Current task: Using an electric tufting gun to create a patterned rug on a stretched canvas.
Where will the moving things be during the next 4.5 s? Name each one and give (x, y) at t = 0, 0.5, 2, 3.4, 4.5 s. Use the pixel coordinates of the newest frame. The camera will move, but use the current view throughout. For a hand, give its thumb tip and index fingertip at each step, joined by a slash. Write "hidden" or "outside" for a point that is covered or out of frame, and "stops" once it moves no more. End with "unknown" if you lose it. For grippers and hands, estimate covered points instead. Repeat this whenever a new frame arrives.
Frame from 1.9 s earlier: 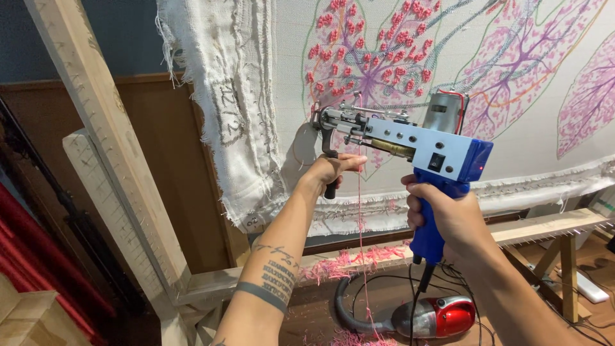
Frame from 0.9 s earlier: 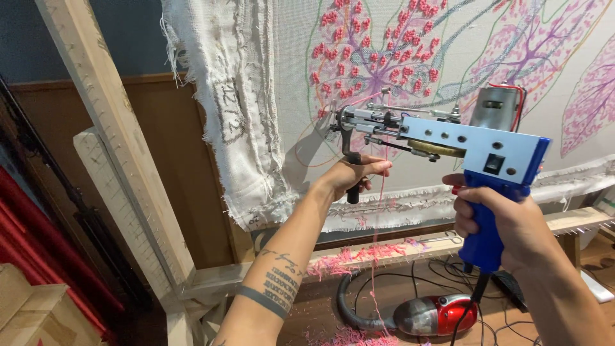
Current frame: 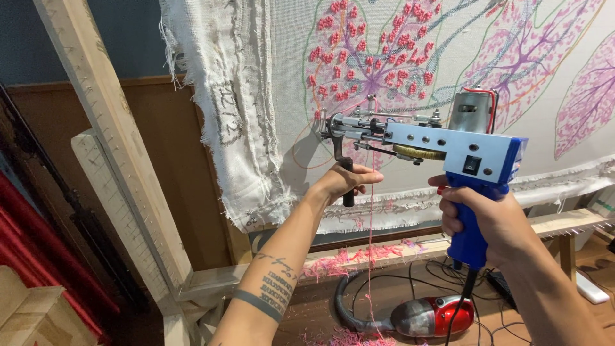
blue and silver electric tufting gun: (447, 148) (425, 146) (467, 147) (470, 147) (424, 143)
pink yarn strand: (371, 221) (368, 221) (393, 220) (372, 223) (366, 223)
left hand: (382, 180)/(379, 178) (375, 166)/(371, 166) (389, 163)/(391, 149) (385, 179)/(385, 183) (370, 162)/(369, 167)
right hand: (447, 195)/(434, 183) (422, 191)/(414, 181) (464, 195)/(451, 184) (470, 197)/(451, 186) (419, 190)/(411, 182)

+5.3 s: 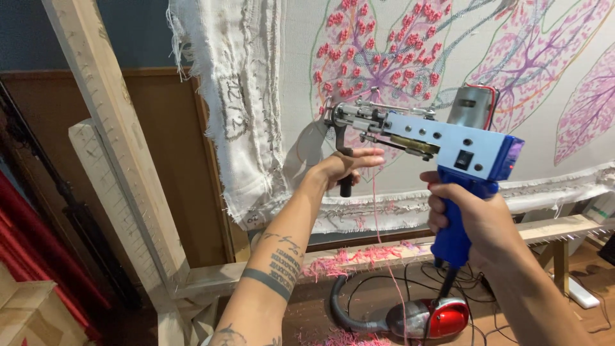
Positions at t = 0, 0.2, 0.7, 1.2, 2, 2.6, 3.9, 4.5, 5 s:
blue and silver electric tufting gun: (443, 140) (465, 149) (498, 152) (464, 151) (419, 133) (431, 126) (487, 137) (478, 138) (457, 132)
pink yarn strand: (376, 219) (389, 220) (393, 224) (387, 223) (369, 215) (376, 214) (380, 222) (377, 222) (372, 219)
left hand: (379, 162)/(382, 153) (389, 162)/(395, 161) (403, 167)/(402, 170) (390, 159)/(391, 162) (372, 141)/(369, 142) (373, 138)/(374, 138) (396, 168)/(397, 174) (389, 154)/(396, 160) (382, 148)/(387, 155)
right hand: (435, 189)/(423, 179) (459, 199)/(443, 186) (491, 206)/(470, 187) (463, 202)/(447, 186) (411, 179)/(409, 172) (426, 174)/(420, 161) (490, 194)/(468, 179) (481, 192)/(458, 179) (459, 184)/(440, 172)

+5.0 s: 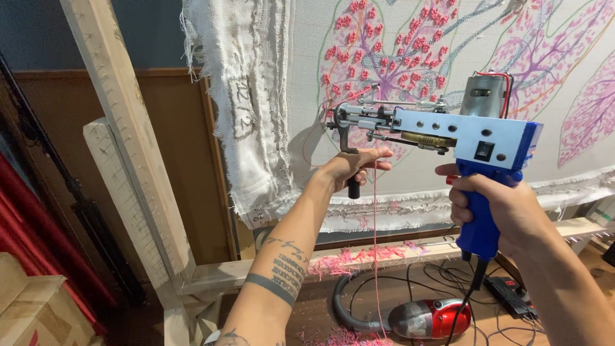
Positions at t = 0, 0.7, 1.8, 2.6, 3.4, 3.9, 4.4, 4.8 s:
blue and silver electric tufting gun: (458, 135) (420, 138) (477, 151) (485, 174) (490, 174) (492, 179) stops
pink yarn strand: (375, 219) (371, 218) (383, 215) (412, 207) (425, 206) (417, 209) stops
left hand: (385, 149)/(390, 157) (367, 144)/(363, 145) (392, 150)/(400, 154) (360, 110)/(340, 109) (324, 115)/(327, 116) (337, 123)/(330, 125) (322, 105)/(324, 106) (331, 118)/(332, 131)
right hand: (460, 184)/(442, 173) (400, 184)/(398, 176) (468, 199)/(452, 181) (478, 219)/(461, 197) (484, 216)/(468, 195) (483, 220)/(466, 201) (486, 222)/(472, 205) (484, 223)/(466, 201)

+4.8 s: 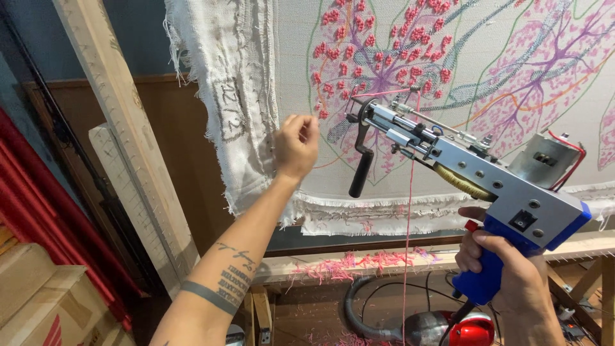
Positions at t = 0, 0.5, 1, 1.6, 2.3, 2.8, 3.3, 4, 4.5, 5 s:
blue and silver electric tufting gun: (491, 186) (479, 189) (476, 193) (477, 197) (480, 195) (462, 171) (463, 169) (421, 146) (415, 141) (470, 137)
pink yarn strand: (408, 219) (386, 228) (388, 233) (382, 235) (394, 230) (381, 222) (381, 220) (375, 214) (386, 211) (377, 216)
left hand: (317, 118)/(318, 132) (377, 179)/(389, 174) (389, 186)/(389, 177) (391, 197)/(395, 196) (388, 172)/(394, 177) (381, 160)/(384, 168) (380, 160)/(384, 162) (377, 141)/(371, 144) (370, 138)/(366, 139) (380, 150)/(394, 151)
right hand: (480, 237)/(462, 211) (471, 236)/(452, 214) (472, 241)/(455, 217) (475, 249)/(459, 220) (474, 243)/(467, 217) (455, 219)/(448, 197) (456, 218)/(450, 195) (411, 193)/(408, 189) (402, 185)/(400, 178) (464, 193)/(455, 177)

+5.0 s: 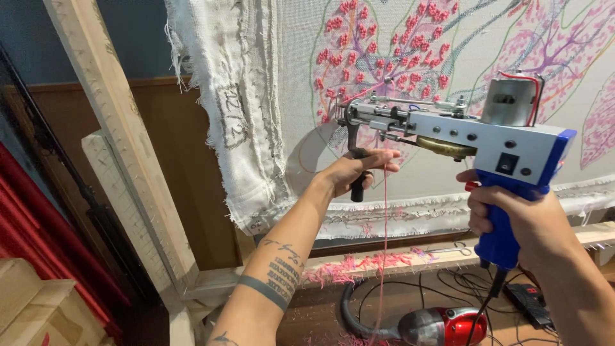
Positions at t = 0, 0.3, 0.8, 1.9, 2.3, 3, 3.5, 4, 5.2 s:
blue and silver electric tufting gun: (478, 142) (502, 150) (485, 156) (426, 144) (452, 145) (501, 156) (475, 158) (429, 148) (505, 150)
pink yarn strand: (385, 219) (375, 224) (386, 228) (374, 223) (383, 224) (387, 229) (383, 230) (371, 227) (395, 228)
left hand: (389, 154)/(398, 155) (398, 158)/(404, 163) (399, 175)/(396, 183) (372, 149)/(365, 154) (377, 159)/(387, 150) (397, 176)/(399, 178) (393, 178)/(393, 183) (378, 156)/(374, 159) (406, 164)/(410, 167)
right hand: (476, 196)/(465, 181) (495, 206)/(483, 185) (486, 209)/(472, 194) (408, 195)/(407, 185) (442, 199)/(436, 182) (494, 216)/(476, 194) (469, 214)/(458, 197) (413, 200)/(412, 190) (496, 211)/(480, 189)

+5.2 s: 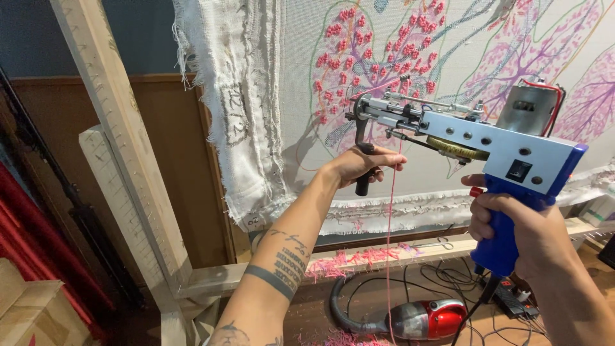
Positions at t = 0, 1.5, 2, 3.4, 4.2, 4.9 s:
blue and silver electric tufting gun: (488, 146) (421, 141) (433, 133) (497, 164) (486, 155) (457, 142)
left hand: (400, 159)/(403, 163) (371, 149)/(367, 153) (376, 146)/(377, 143) (401, 182)/(401, 185) (400, 168)/(403, 174) (393, 155)/(390, 165)
right hand: (481, 199)/(467, 180) (404, 188)/(402, 179) (423, 180)/(415, 168) (501, 214)/(477, 195) (489, 207)/(464, 187) (457, 192)/(441, 178)

